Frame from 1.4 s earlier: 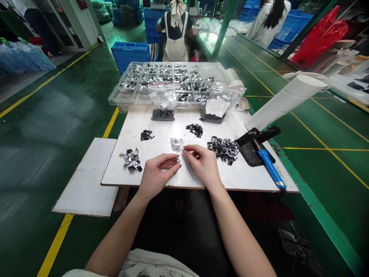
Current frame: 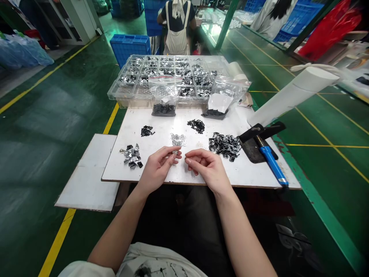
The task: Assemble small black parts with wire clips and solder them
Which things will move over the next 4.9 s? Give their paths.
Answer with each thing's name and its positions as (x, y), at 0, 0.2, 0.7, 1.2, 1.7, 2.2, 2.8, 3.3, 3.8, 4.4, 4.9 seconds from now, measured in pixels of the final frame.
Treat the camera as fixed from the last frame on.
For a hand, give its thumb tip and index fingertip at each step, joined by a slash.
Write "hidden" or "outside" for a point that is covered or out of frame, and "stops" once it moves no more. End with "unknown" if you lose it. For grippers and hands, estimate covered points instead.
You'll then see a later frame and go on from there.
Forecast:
small shiny metal shell part: (175, 153) (176, 155) (178, 156) (180, 157) (181, 157) (181, 158) (180, 158) stops
left hand: (178, 155)/(183, 149) (179, 156)/(185, 151) (180, 156)/(181, 153) (182, 160)/(182, 156) (181, 160)/(182, 154) (181, 162)/(181, 151) (182, 162)/(182, 157) (181, 163)/(183, 159) (183, 164)/(181, 160) (182, 164)/(180, 160) (182, 164)/(181, 156)
right hand: (185, 160)/(185, 156) (186, 160)/(181, 158) (185, 160)/(183, 156) (184, 160)/(183, 157) (184, 160)/(184, 156) (184, 161)/(180, 157) (184, 161)/(179, 157) (184, 162)/(180, 157) (185, 162)/(183, 160) (185, 164)/(180, 163) (185, 164)/(181, 163)

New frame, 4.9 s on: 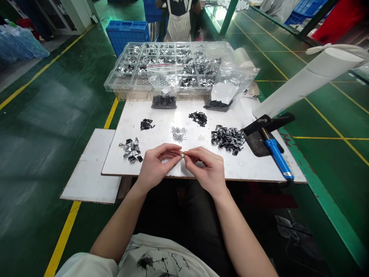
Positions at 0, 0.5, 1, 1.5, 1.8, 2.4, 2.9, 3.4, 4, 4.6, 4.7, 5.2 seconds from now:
small black plastic part: hidden hidden hidden hidden hidden hidden hidden hidden (199, 125) (183, 152) stops
left hand: (183, 158)/(182, 150) (183, 158)/(187, 153) (184, 159)/(187, 156) (181, 161)/(184, 161) (180, 161)/(183, 161) (182, 157)/(185, 155) (184, 158)/(185, 151) (186, 157)/(184, 153) (183, 156)/(182, 147) (184, 156)/(185, 149) stops
right hand: (186, 157)/(182, 157) (186, 157)/(184, 155) (186, 158)/(184, 155) (186, 160)/(182, 159) (185, 161)/(180, 159) (186, 158)/(182, 153) (186, 158)/(176, 152) (205, 126)/(205, 129) (202, 127)/(200, 129) (184, 153)/(183, 153) (183, 152)/(183, 153) (180, 154)/(181, 151)

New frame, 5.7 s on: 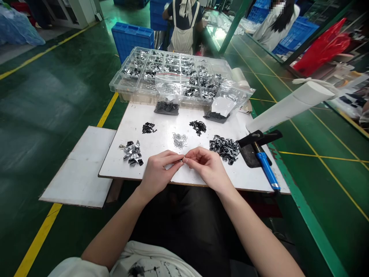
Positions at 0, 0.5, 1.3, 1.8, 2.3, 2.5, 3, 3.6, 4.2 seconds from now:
right hand: (181, 160)/(185, 158) (180, 160)/(183, 156) (181, 161)/(183, 156) (183, 161)/(186, 158) (185, 169)/(182, 159) (187, 166)/(182, 159) (188, 166)/(183, 159) (189, 169)/(183, 159) (189, 165)/(183, 162)

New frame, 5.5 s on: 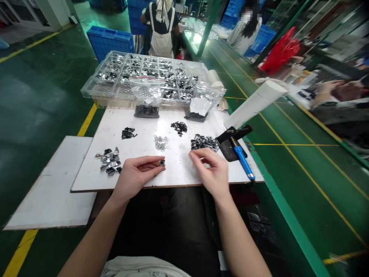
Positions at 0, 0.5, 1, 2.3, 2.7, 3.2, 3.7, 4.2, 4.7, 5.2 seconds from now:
blue-handled soldering iron: (240, 156) (259, 176) (206, 173) (206, 172) (204, 172) (203, 173) (205, 173) (203, 174) stops
right hand: (195, 154)/(192, 156) (252, 182)/(258, 182) (208, 181)/(206, 164) (208, 176)/(208, 163) (206, 176)/(207, 164) (204, 177)/(206, 165) (209, 178)/(209, 165) (205, 180)/(208, 166) (204, 182)/(209, 168) (203, 183)/(208, 169)

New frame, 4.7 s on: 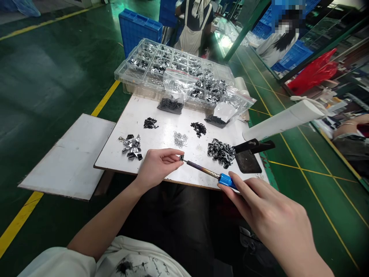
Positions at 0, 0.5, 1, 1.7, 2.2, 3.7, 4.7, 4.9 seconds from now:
blue-handled soldering iron: (224, 179) (224, 180) (223, 180) (263, 177) (256, 170) stops
tiny black plastic piece: hidden hidden hidden hidden hidden (156, 124) (188, 158) (187, 158)
left hand: (184, 163)/(184, 154) (184, 163)/(185, 154) (184, 163)/(184, 155) (185, 164)/(184, 155) (185, 165)/(183, 154) (186, 167)/(185, 161) (187, 162)/(185, 154) (186, 161)/(185, 154)
right hand: (226, 186)/(233, 174) (225, 187)/(231, 174) (224, 187)/(230, 176) (264, 184)/(265, 181) (228, 175)/(226, 169) (158, 127)/(156, 130) (190, 163)/(188, 159) (189, 161)/(187, 156)

